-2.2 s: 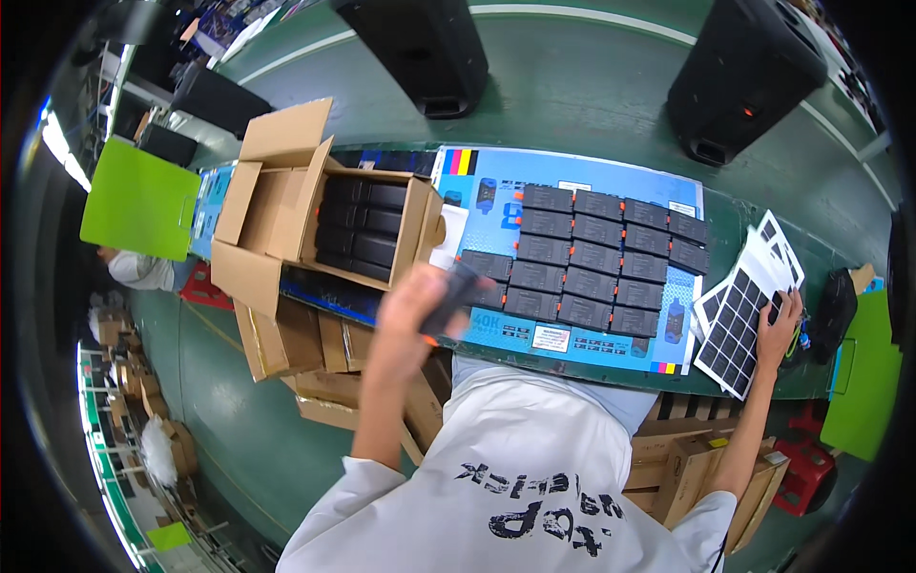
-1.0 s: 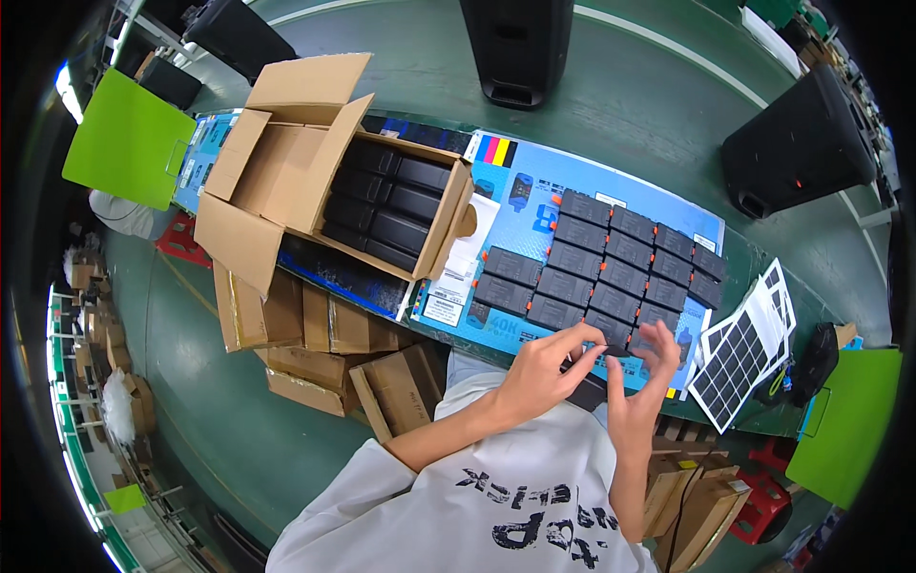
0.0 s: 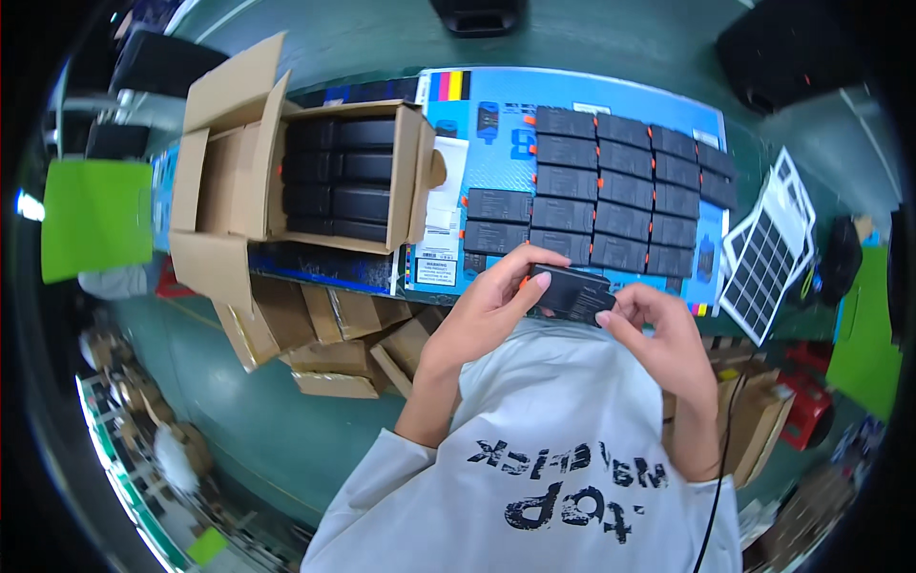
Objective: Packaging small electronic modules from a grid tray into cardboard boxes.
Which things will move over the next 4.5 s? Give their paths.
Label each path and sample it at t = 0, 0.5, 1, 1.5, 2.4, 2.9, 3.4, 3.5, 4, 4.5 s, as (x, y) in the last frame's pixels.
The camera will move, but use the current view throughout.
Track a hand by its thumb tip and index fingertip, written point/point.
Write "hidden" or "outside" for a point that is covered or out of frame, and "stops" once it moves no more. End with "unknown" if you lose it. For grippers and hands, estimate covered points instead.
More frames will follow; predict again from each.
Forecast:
black module with orange tab: (571, 294) (587, 307) (595, 311) (598, 311) (603, 293) (627, 319) (650, 338) (651, 339) (642, 316) (726, 234)
black sticker label: (590, 298) (589, 308) (599, 313) (601, 313) (605, 307) (627, 329) hidden hidden hidden hidden
left hand: (546, 280)/(565, 267) (566, 290)/(585, 282) (572, 295)/(590, 286) (576, 299)/(595, 287) (590, 309)/(598, 277) (619, 322)/(619, 292) (642, 339)/(641, 312) (641, 345)/(642, 315) (634, 313)/(632, 297) (486, 233)/(488, 233)
right hand: (601, 320)/(619, 325) (602, 325)/(616, 329) (613, 331)/(626, 332) (615, 330)/(629, 330) (609, 312)/(634, 311) (632, 328)/(642, 303) (646, 347)/(660, 315) (648, 348)/(661, 315) (650, 314)/(646, 296) (738, 232)/(743, 219)

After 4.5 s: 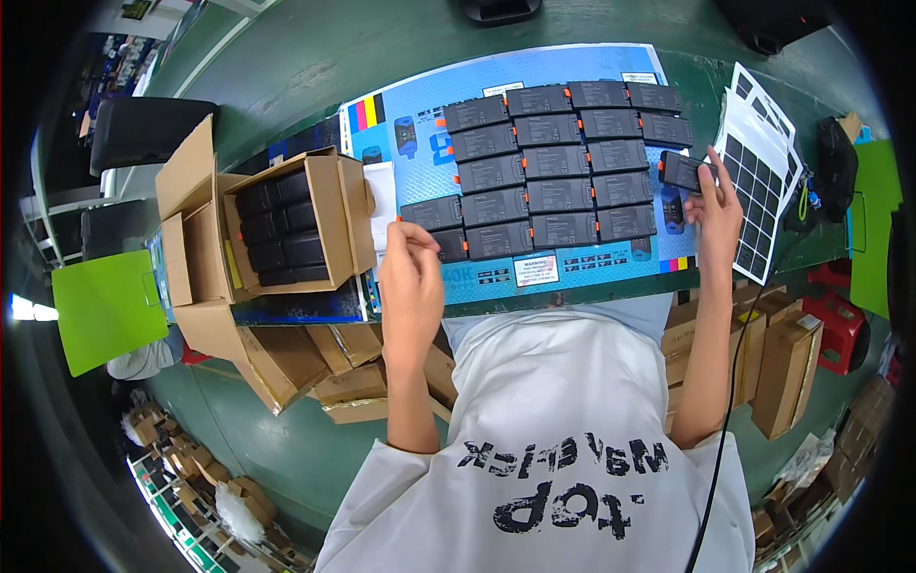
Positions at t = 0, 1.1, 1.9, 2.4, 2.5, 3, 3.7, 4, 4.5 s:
black module with orange tab: (686, 172) (671, 160) stops
black module with orange tab: (431, 213) (431, 218) (544, 29) outside outside outside outside stops
left hand: (420, 245)/(424, 244) (395, 221)/(395, 225) (480, 61)/(483, 65) outside outside outside outside (498, 35)/(500, 31) (295, 262)/(307, 253)
right hand: (703, 166)/(708, 150) (815, 358)/(811, 342) unknown

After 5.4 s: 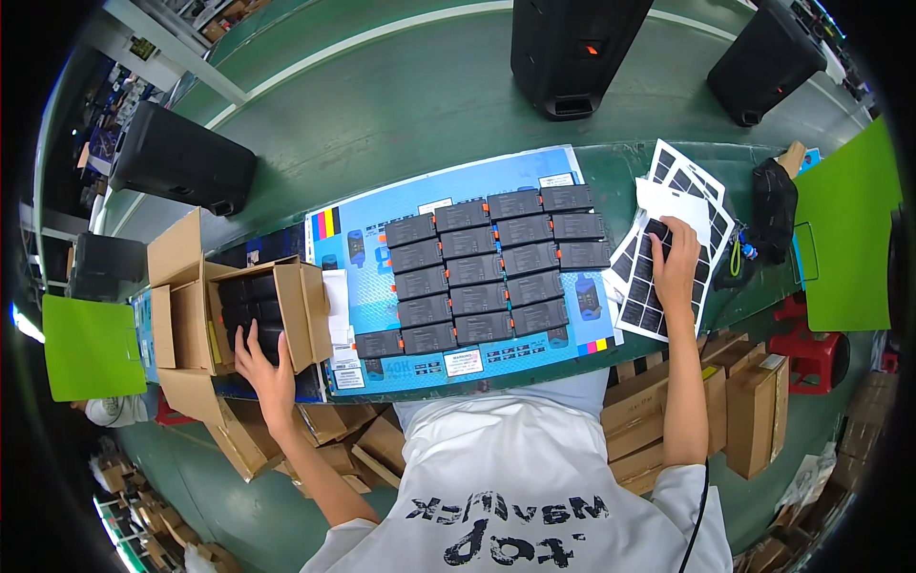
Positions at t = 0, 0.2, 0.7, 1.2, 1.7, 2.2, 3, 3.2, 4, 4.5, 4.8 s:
black module with orange tab: (266, 341) (265, 343) (258, 347) (260, 339) (333, 379) (492, 428) (473, 401) (485, 379) (496, 380) (495, 375) (582, 297)
black sticker label: (657, 229) (657, 231) (654, 233) (658, 230) (668, 228) (656, 224) (693, 217) (628, 309) (514, 375) (510, 378) hidden
left hand: (280, 338)/(255, 322) (278, 335)/(253, 327) (263, 332)/(242, 330) (270, 323)/(264, 318) (279, 359)/(318, 327) (498, 402)/(506, 386) (460, 395)/(464, 377) (473, 380)/(476, 357) (490, 384)/(492, 356) (493, 381)/(483, 351) (293, 346)/(296, 334)
right hand: (656, 237)/(666, 220) (657, 238)/(667, 221) (655, 239)/(665, 222) (660, 237)/(670, 218) (670, 232)/(676, 220) (664, 236)/(666, 217) (704, 225)/(702, 209) (635, 312)/(648, 256) (527, 381)/(546, 357) (516, 383)/(527, 353) (599, 294)/(607, 279)

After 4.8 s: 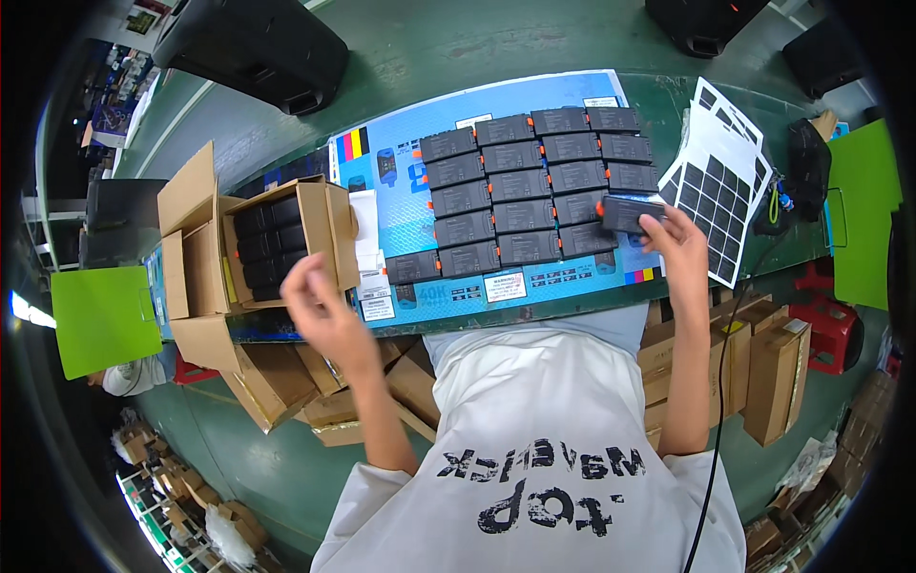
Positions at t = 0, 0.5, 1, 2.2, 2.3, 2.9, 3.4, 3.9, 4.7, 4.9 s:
black module with orange tab: (412, 268) (412, 268) (412, 268) (418, 265) (425, 264) (395, 188) (368, 55) (393, 17) (441, 5) (400, 6)
black module with orange tab: hidden (262, 276) (250, 279) (376, 289) (383, 284) (382, 274) (329, 127) (335, 82) (381, 51) (399, 58)
black sticker label: hidden hidden (710, 162) (718, 162) (725, 170) (723, 166) (723, 165) (732, 172) (744, 180) (719, 170)
left hand: (314, 273)/(317, 260) (282, 265)/(250, 263) (263, 268)/(236, 264) (377, 274)/(375, 270) (388, 265)/(385, 275) (353, 234)/(371, 235) (312, 99)/(330, 102) (322, 55)/(338, 59) (365, 29)/(382, 28) (368, 26)/(363, 14)
right hand: (644, 218)/(649, 205) (648, 200)/(666, 189) (712, 168)/(718, 141) (714, 157)/(722, 150) (718, 163)/(727, 160) (716, 157)/(725, 146) (716, 159)/(725, 148) (722, 163)/(733, 155) (733, 171)/(744, 166) (710, 165)/(721, 158)

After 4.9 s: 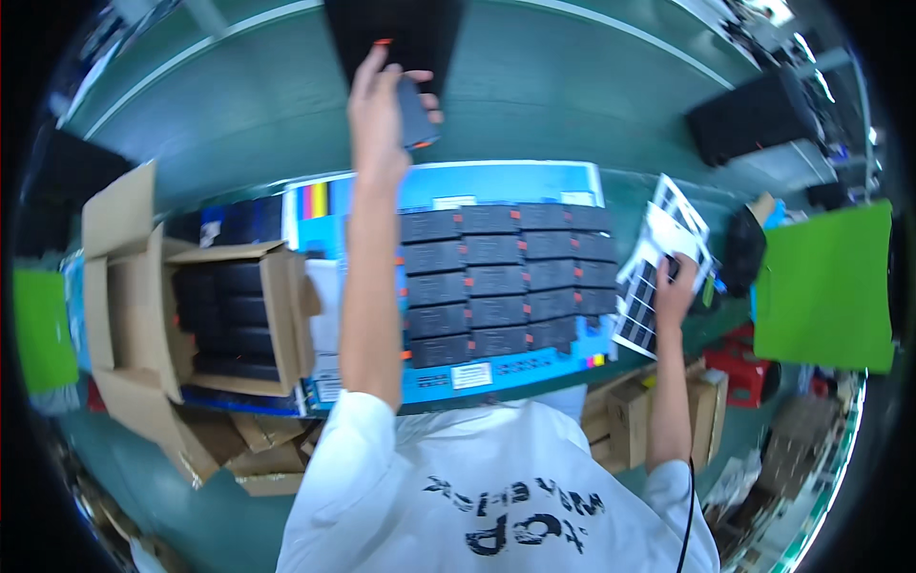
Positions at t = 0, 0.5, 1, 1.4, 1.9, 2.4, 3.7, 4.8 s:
black module with orange tab: (412, 113) (530, 388) (528, 406) (514, 408) (509, 406) (503, 402) (515, 376) (514, 388)
black sticker label: (671, 266) (668, 264) (661, 261) (657, 259) (657, 259) (657, 262) hidden (548, 361)
left hand: (394, 66)/(388, 46) (541, 340)/(545, 349) (542, 361)/(545, 370) (522, 366)/(526, 375) (520, 366)/(520, 373) (513, 360)/(514, 369) (544, 377)/(540, 354) (524, 341)/(514, 311)
right hand: (664, 262)/(676, 257) (677, 273)/(676, 254) (666, 271)/(668, 251) (663, 269)/(667, 252) (659, 268)/(662, 252) (662, 269)/(664, 258) (670, 319)/(676, 306) (565, 378)/(571, 374)

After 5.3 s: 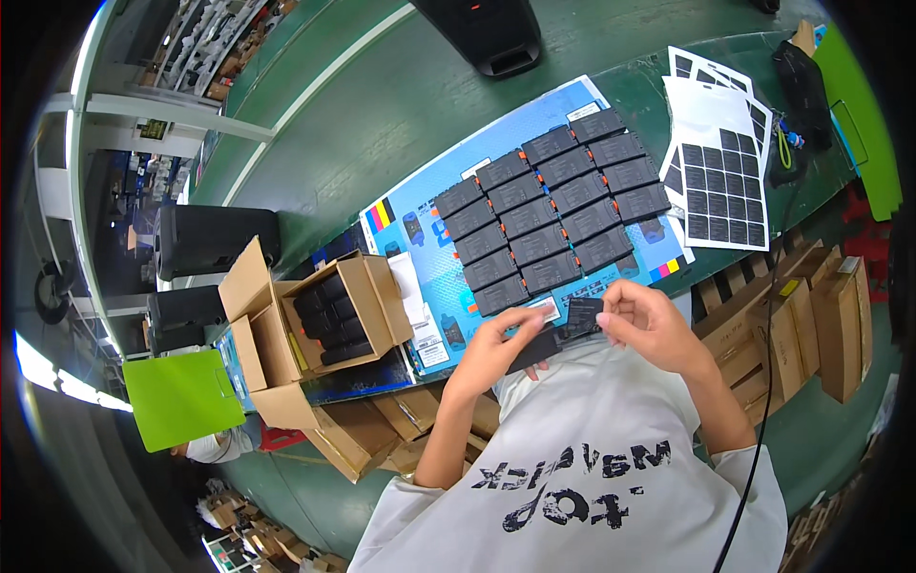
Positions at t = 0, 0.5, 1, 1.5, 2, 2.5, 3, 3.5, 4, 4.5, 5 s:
black module with orange tab: (532, 351) (552, 336) (554, 334) (557, 332) (558, 333) (571, 316) (648, 250) (648, 228) (639, 236) (602, 246) (602, 246)
black sticker label: (584, 314) (562, 336) (562, 334) (567, 331) (565, 333) (577, 324) hidden hidden hidden hidden hidden
left hand: (538, 318)/(551, 322) (525, 274)/(558, 315) (534, 273)/(561, 318) (527, 271)/(558, 314) (530, 271)/(561, 314) (583, 313)/(574, 314) (508, 269)/(509, 257) (476, 187)/(463, 178) (482, 169)/(475, 171) (489, 169)/(484, 172) (475, 173)/(469, 174)
right hand: (600, 323)/(606, 322) (580, 341)/(590, 344) (579, 338)/(590, 342) (585, 335)/(594, 338) (584, 338)/(593, 340) (590, 333)/(605, 333) (661, 251)/(665, 230) (671, 218)/(675, 203) (665, 224)/(684, 203) (614, 111)/(608, 83) (601, 129)/(593, 118)

